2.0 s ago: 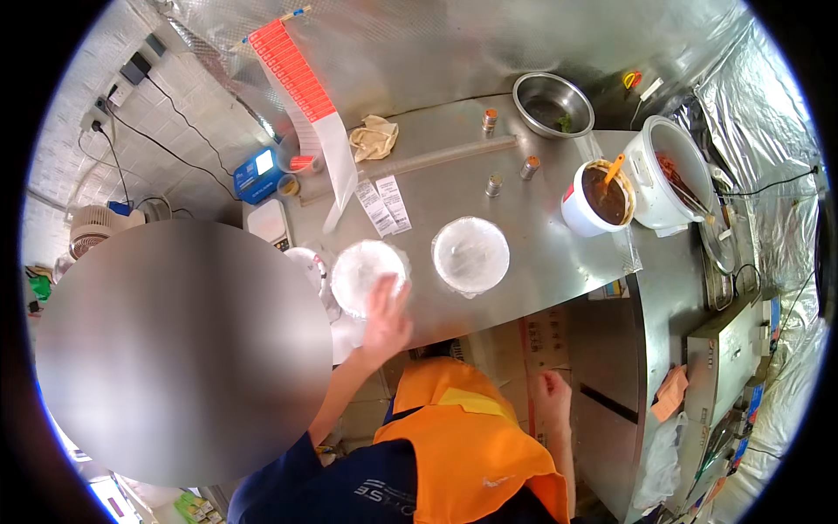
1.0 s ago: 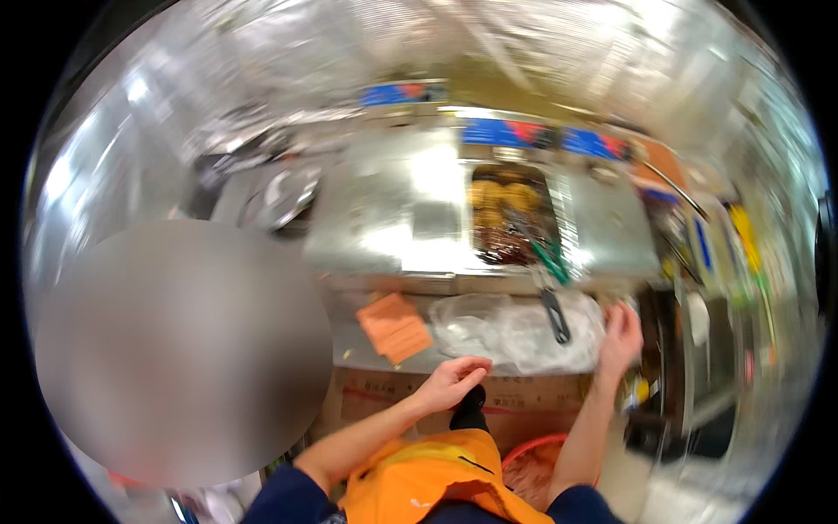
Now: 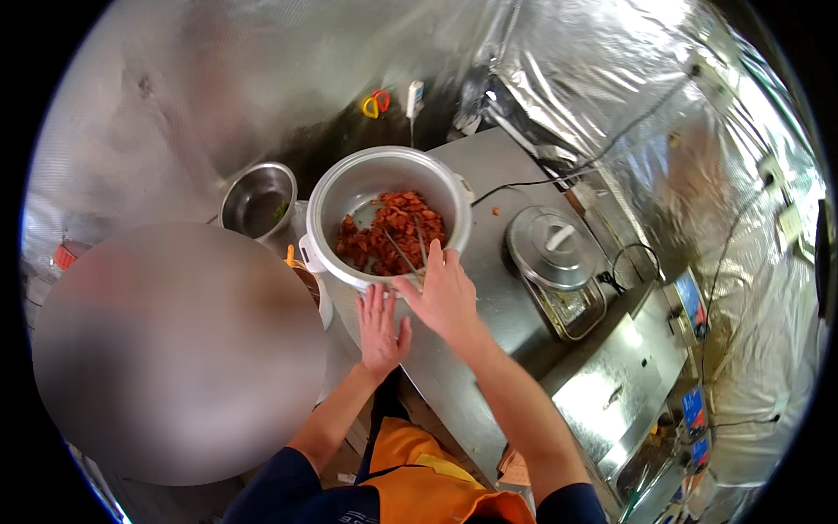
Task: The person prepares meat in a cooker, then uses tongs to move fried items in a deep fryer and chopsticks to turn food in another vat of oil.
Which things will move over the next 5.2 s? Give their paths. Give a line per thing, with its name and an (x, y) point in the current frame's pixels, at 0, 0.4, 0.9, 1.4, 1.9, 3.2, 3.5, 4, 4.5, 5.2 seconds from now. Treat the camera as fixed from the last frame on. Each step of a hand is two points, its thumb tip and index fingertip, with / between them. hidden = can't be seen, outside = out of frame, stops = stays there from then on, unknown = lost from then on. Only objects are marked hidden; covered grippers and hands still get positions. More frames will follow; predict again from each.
metal tongs: (407, 248) (406, 236) (405, 223) (555, 340) (566, 320) (566, 320) (566, 320) (566, 320) hidden hidden
round metal cooker lid with white handle: (551, 246) (551, 246) (551, 246) (556, 248) (506, 202) hidden hidden hidden (547, 396) hidden
rectangular steel fryer lid: (653, 500) (653, 500) (653, 500) (653, 500) hidden (644, 478) (637, 479) (651, 404) (617, 387) hidden
left hand: (404, 320)/(390, 290) (407, 335)/(401, 307) (404, 341)/(401, 311) (568, 240)/(562, 224) (522, 202)/(527, 175) (576, 511)/(588, 509) (542, 515)/(551, 511) (506, 514)/(512, 509) (445, 502)/(447, 499) outside
right hand: (409, 277)/(437, 247) (454, 241)/(456, 238) (428, 252)/(435, 241) (519, 366)/(545, 368) (523, 350)/(555, 342) (658, 488)/(656, 491) (653, 483)/(652, 483) (674, 416)/(673, 415) (644, 418)/(643, 417) outside

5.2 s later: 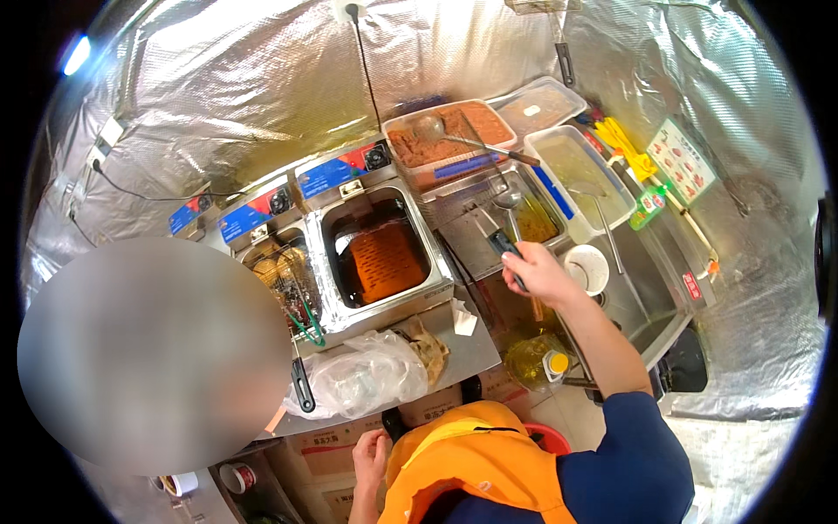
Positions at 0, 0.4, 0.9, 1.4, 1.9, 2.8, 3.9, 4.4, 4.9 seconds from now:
wire fryer basket with black handle: (461, 194) (374, 242) (382, 250) stops
steel ladle with dark handle: (474, 143) (474, 143) (474, 143) (436, 152) (463, 149) (443, 152) (454, 163) (476, 118) (437, 252)
left hand: (381, 438)/(382, 433) (406, 408)/(408, 402) (398, 414)/(399, 410) (414, 424)/(415, 422) (424, 429)/(423, 424) (424, 428)/(425, 425) (361, 358)/(394, 350) (401, 313)/(401, 317) (411, 300)/(420, 311)
right hand: (502, 256)/(505, 269) (401, 318)/(403, 333) (517, 155)/(528, 142) (465, 185)/(461, 166) (496, 166)/(489, 156) (471, 179)/(467, 182) (473, 162)/(471, 168) (491, 132)/(498, 134) (483, 296)/(467, 279)

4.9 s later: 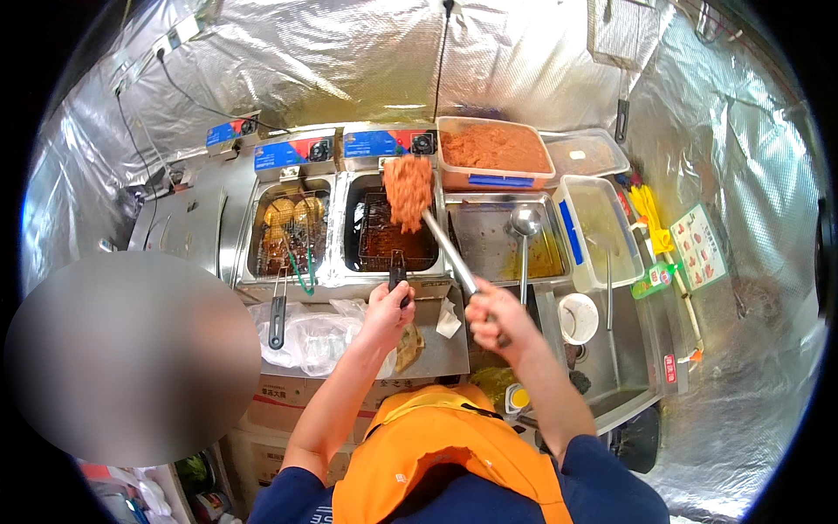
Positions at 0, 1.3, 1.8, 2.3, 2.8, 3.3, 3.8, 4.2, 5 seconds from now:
steel ladle with dark handle: (445, 245) (433, 258) (442, 242) (540, 153) (491, 170) (498, 167) (502, 153) (415, 231) (489, 163)
left hand: (405, 281)/(410, 294) (386, 356)/(394, 353) (381, 305)/(403, 312) (386, 287)/(397, 293) (349, 314)/(363, 314) (345, 345)/(360, 343) (350, 349)/(361, 347) (341, 364)/(351, 361) (390, 283)/(400, 289)
right hand: (474, 298)/(464, 279) (436, 318)/(443, 288) (459, 314)/(461, 287) (534, 195)/(544, 180) (486, 202)/(482, 201) (504, 173)/(509, 181) (520, 179)/(521, 188) (435, 298)/(445, 268) (494, 193)/(489, 191)

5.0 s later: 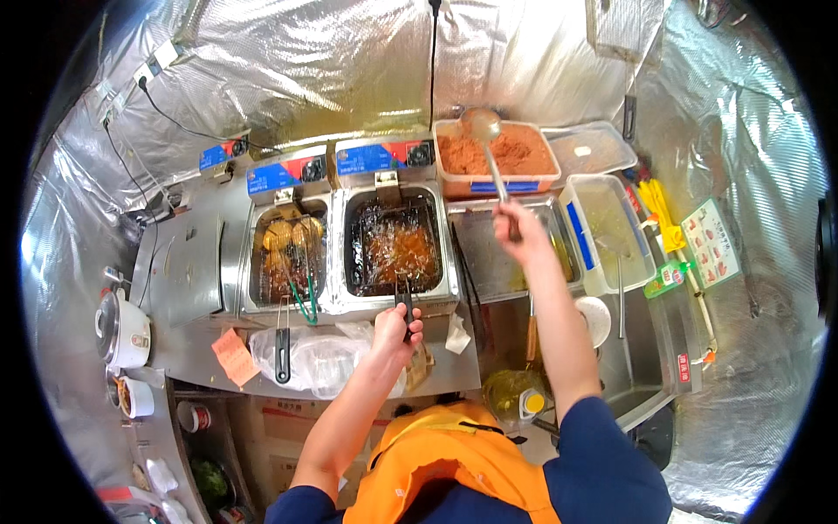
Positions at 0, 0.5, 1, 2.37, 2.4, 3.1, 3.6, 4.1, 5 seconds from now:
wire fryer basket with black handle: (398, 245) (400, 246) (397, 250) (366, 252) stops
wire fryer basket with black handle: (289, 257) (289, 257) (289, 257) (289, 188) (288, 183) (284, 184) (290, 176) (299, 171) (287, 191)
steel ladle with dark handle: (495, 173) (515, 175) stops
green-handled tongs: (302, 292) (302, 292) (302, 292) (310, 294) (309, 290) (291, 282) (292, 253) (297, 249) (317, 267)
left hand: (398, 304)/(409, 310) (395, 314)/(402, 321) (384, 315)/(392, 323) (272, 308)/(276, 314) (269, 302)/(274, 309) (270, 303)/(276, 306) (275, 308)/(280, 307) (281, 309)/(286, 312) (275, 316)/(281, 322)
right hand: (502, 205)/(497, 202) (554, 203)/(533, 212) (508, 303)/(515, 293) (330, 327)/(342, 321) (328, 317)/(341, 316) (319, 304)/(316, 282) (300, 281)/(311, 270) (306, 276)/(319, 269) (344, 286)/(358, 279)

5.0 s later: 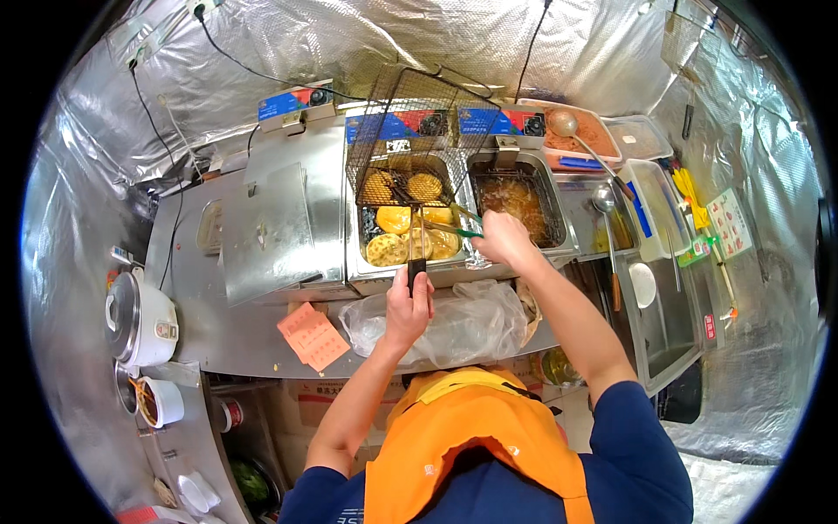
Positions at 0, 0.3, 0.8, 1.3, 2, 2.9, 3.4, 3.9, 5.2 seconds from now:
wire fryer basket with black handle: (419, 139) (421, 139) (422, 144) (412, 204) (419, 203) (408, 207) (418, 212) (430, 211) (418, 213)
green-handled tongs: (453, 221) (453, 221) (458, 241) (479, 230) (470, 243) (435, 237) stops
left hand: (423, 274)/(424, 282) (424, 275)/(426, 284) (422, 280)/(424, 285) (423, 277)/(433, 292) (412, 254)/(421, 264) (424, 292)/(424, 275) (422, 289)/(421, 277) (401, 289)/(403, 276) (416, 287)/(416, 275)
right hand: (478, 242)/(490, 236) (480, 239)/(485, 233) (489, 250)/(496, 240) (491, 249)/(504, 253) (483, 277)/(489, 276) (447, 264)/(458, 270) (539, 269)/(529, 279) (539, 275)/(538, 287) (548, 272)/(548, 282)

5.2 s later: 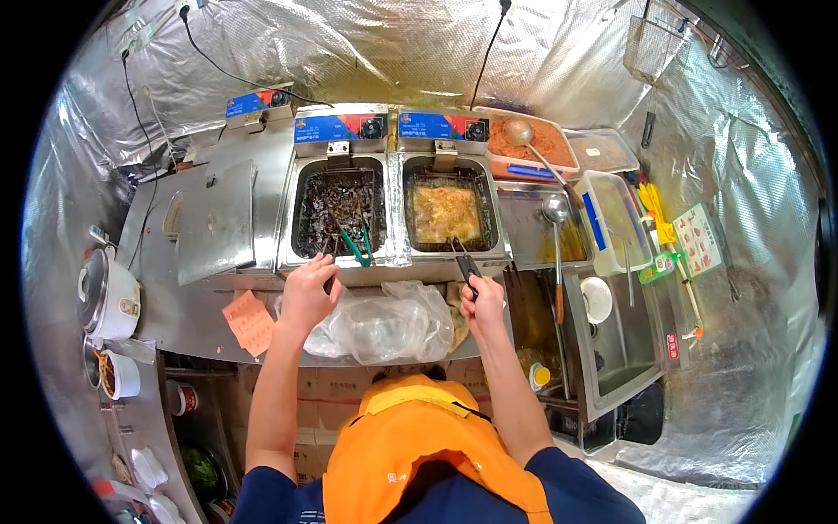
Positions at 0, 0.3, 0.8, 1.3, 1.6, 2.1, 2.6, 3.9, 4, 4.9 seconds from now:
wire fryer basket with black handle: (339, 210) (339, 212) (340, 210) (346, 208) (350, 209) (349, 210) (352, 205) (356, 204) (349, 205) (349, 205)
pair of long dark chopsticks: (507, 253) (507, 253) (507, 253) (507, 253) (507, 253) (507, 253) (507, 253) (542, 240) (559, 217) (488, 217)
left hand: (334, 280)/(335, 268) (336, 278)/(337, 267) (336, 278)/(337, 267) (331, 275)/(332, 265) (327, 275)/(329, 267) (322, 271)/(325, 263) (312, 281)/(319, 272) (324, 281)/(330, 271) stops
right hand: (473, 276)/(472, 286) (477, 278)/(478, 291) (475, 277)/(475, 288) (474, 276)/(471, 288) (471, 275)/(468, 287) (467, 277)/(464, 294) (535, 280)/(535, 251) (540, 226)/(542, 236) (563, 205)/(556, 215) (484, 210)/(481, 209)

